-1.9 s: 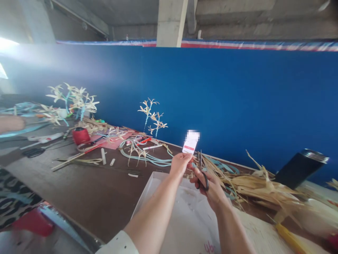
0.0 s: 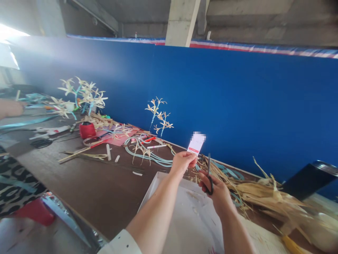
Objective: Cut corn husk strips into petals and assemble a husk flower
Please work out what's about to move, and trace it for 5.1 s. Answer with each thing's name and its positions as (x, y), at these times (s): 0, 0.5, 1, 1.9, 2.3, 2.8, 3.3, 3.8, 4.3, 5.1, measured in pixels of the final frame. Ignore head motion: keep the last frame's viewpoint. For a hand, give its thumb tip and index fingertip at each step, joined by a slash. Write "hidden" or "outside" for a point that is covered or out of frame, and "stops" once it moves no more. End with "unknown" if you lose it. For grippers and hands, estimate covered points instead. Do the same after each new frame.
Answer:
black-handled scissors: (209, 175) (226, 176) (228, 175) (225, 176) (206, 176) (205, 177) (205, 177) (212, 175) (226, 176) (225, 176)
small corn husk strip: (199, 159) (209, 169) (210, 174) (210, 173) (201, 163) (201, 163) (201, 164) (202, 162) (209, 172) (211, 176)
left hand: (197, 154)/(196, 157) (213, 167)/(209, 166) (213, 176)/(209, 175) (216, 175)/(211, 176) (203, 160)/(202, 162) (201, 161)/(202, 164) (201, 161)/(202, 164) (203, 160)/(202, 164) (212, 175)/(209, 174) (216, 179)/(211, 179)
right hand: (201, 174)/(199, 171) (214, 171)/(217, 165) (217, 172)/(217, 166) (216, 171)/(216, 167) (199, 177)/(197, 181) (198, 178)/(195, 174) (197, 178)/(195, 174) (204, 173)/(203, 172) (215, 172)/(217, 166) (216, 172)/(215, 168)

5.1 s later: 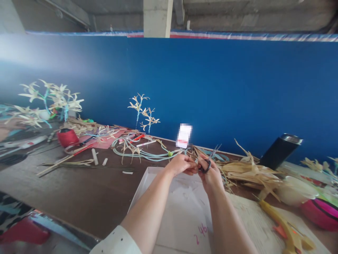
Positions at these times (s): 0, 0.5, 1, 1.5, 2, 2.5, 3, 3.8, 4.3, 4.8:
black-handled scissors: (209, 160) (195, 163) (189, 165) (188, 165) (189, 165) (190, 163) (193, 162) stops
small corn husk strip: (196, 162) (186, 151) (185, 147) (184, 149) (184, 148) (185, 148) (187, 149) (190, 151) stops
left hand: (200, 164)/(197, 165) (186, 148)/(186, 150) (183, 146)/(184, 148) (182, 146)/(183, 148) (182, 145)/(183, 148) (184, 145)/(183, 147) (186, 147)/(183, 148) (190, 148)/(190, 150) (192, 151)/(191, 152) (191, 152)/(191, 152)
right hand: (200, 158)/(201, 155) (188, 162)/(186, 160) (184, 165)/(180, 163) (182, 166)/(180, 163) (181, 167)/(180, 163) (183, 164)/(181, 163) (186, 163)/(185, 158) stops

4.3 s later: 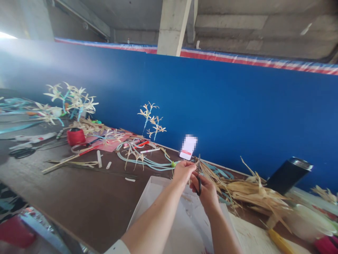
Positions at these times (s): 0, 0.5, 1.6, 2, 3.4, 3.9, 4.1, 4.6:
black-handled scissors: (199, 177) (199, 177) (216, 177) (217, 177) (220, 179) (219, 178) (226, 184) (225, 184)
small corn husk strip: (196, 166) (196, 165) (202, 174) (203, 176) (204, 176) (196, 171) (192, 187) hidden
left hand: (198, 164)/(196, 166) (197, 166)/(196, 166) (202, 175)/(200, 174) (205, 177)/(200, 176) (203, 176)/(201, 175) (199, 173)/(196, 174) (196, 187)/(194, 188) (189, 178)/(190, 178)
right hand: (191, 175)/(189, 172) (191, 176)/(189, 172) (206, 172)/(210, 167) (206, 173)/(209, 168) (211, 173)/(211, 173) (209, 173)/(211, 171) (216, 175)/(218, 174) (216, 176)/(217, 174)

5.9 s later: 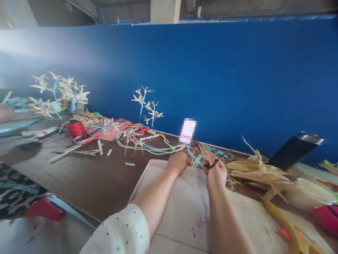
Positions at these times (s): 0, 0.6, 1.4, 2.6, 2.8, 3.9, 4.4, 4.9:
black-handled scissors: (217, 162) (212, 160) (209, 158) (229, 158) (224, 156) (207, 155) stops
small corn husk strip: (189, 162) (189, 152) (193, 151) (193, 150) (192, 149) (197, 150) (196, 151) (191, 148)
left hand: (193, 163)/(189, 163) (191, 151)/(188, 153) (195, 149)/(193, 152) (194, 149)/(192, 152) (193, 149)/(190, 151) (195, 148)/(195, 152) (196, 151)/(195, 153) (191, 145)/(190, 148)
right hand: (208, 154)/(210, 154) (203, 155)/(205, 153) (198, 156)/(202, 151) (214, 156)/(221, 153) (215, 157)/(220, 154) (196, 156)/(199, 150) stops

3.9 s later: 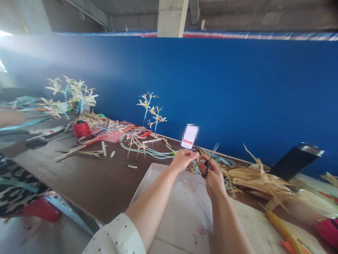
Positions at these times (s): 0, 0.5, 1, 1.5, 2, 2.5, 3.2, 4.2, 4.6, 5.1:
black-handled scissors: (209, 162) (208, 162) (207, 162) (195, 166) (192, 167) (192, 167) (192, 167) (209, 163) stops
small corn husk strip: (199, 156) (199, 157) (194, 153) (189, 147) (187, 145) (187, 146) (187, 146) (198, 154) (196, 156) (193, 156)
left hand: (198, 154)/(197, 158) (198, 157)/(197, 158) (194, 151)/(193, 153) (188, 145)/(188, 147) (185, 143)/(184, 145) (185, 144)/(185, 146) (185, 144)/(185, 146) (198, 154)/(197, 154) (194, 154)/(196, 157) (193, 153)/(194, 157)
right hand: (199, 162)/(202, 155) (198, 162)/(200, 155) (197, 163)/(199, 156) (190, 165)/(187, 161) (186, 167)/(184, 162) (185, 166)/(183, 164) (185, 166)/(184, 163) (199, 162)/(202, 153) (198, 162)/(201, 154) (197, 163)/(200, 155)

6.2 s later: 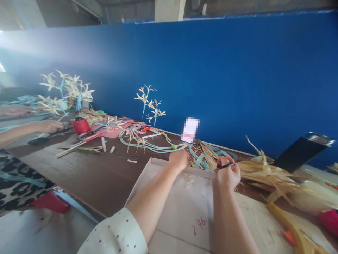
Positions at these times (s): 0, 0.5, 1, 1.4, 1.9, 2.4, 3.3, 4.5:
black-handled scissors: (230, 164) (227, 163) (226, 164) (225, 164) (225, 163) (225, 163) (225, 163) (222, 162)
small corn husk strip: hidden hidden hidden (196, 152) (194, 150) (189, 149) (192, 159) (183, 148)
left hand: (189, 163)/(189, 164) (196, 159)/(198, 161) (200, 162)/(199, 164) (195, 155)/(196, 156) (198, 153)/(197, 152) (194, 152)/(194, 153) (194, 161)/(189, 158) (179, 146)/(177, 145)
right hand: (221, 156)/(225, 156) (218, 156)/(223, 155) (219, 157)/(222, 155) (218, 157)/(222, 155) (217, 156)/(221, 155) (216, 156)/(220, 155) (216, 155)/(220, 156) (213, 155)/(217, 154)

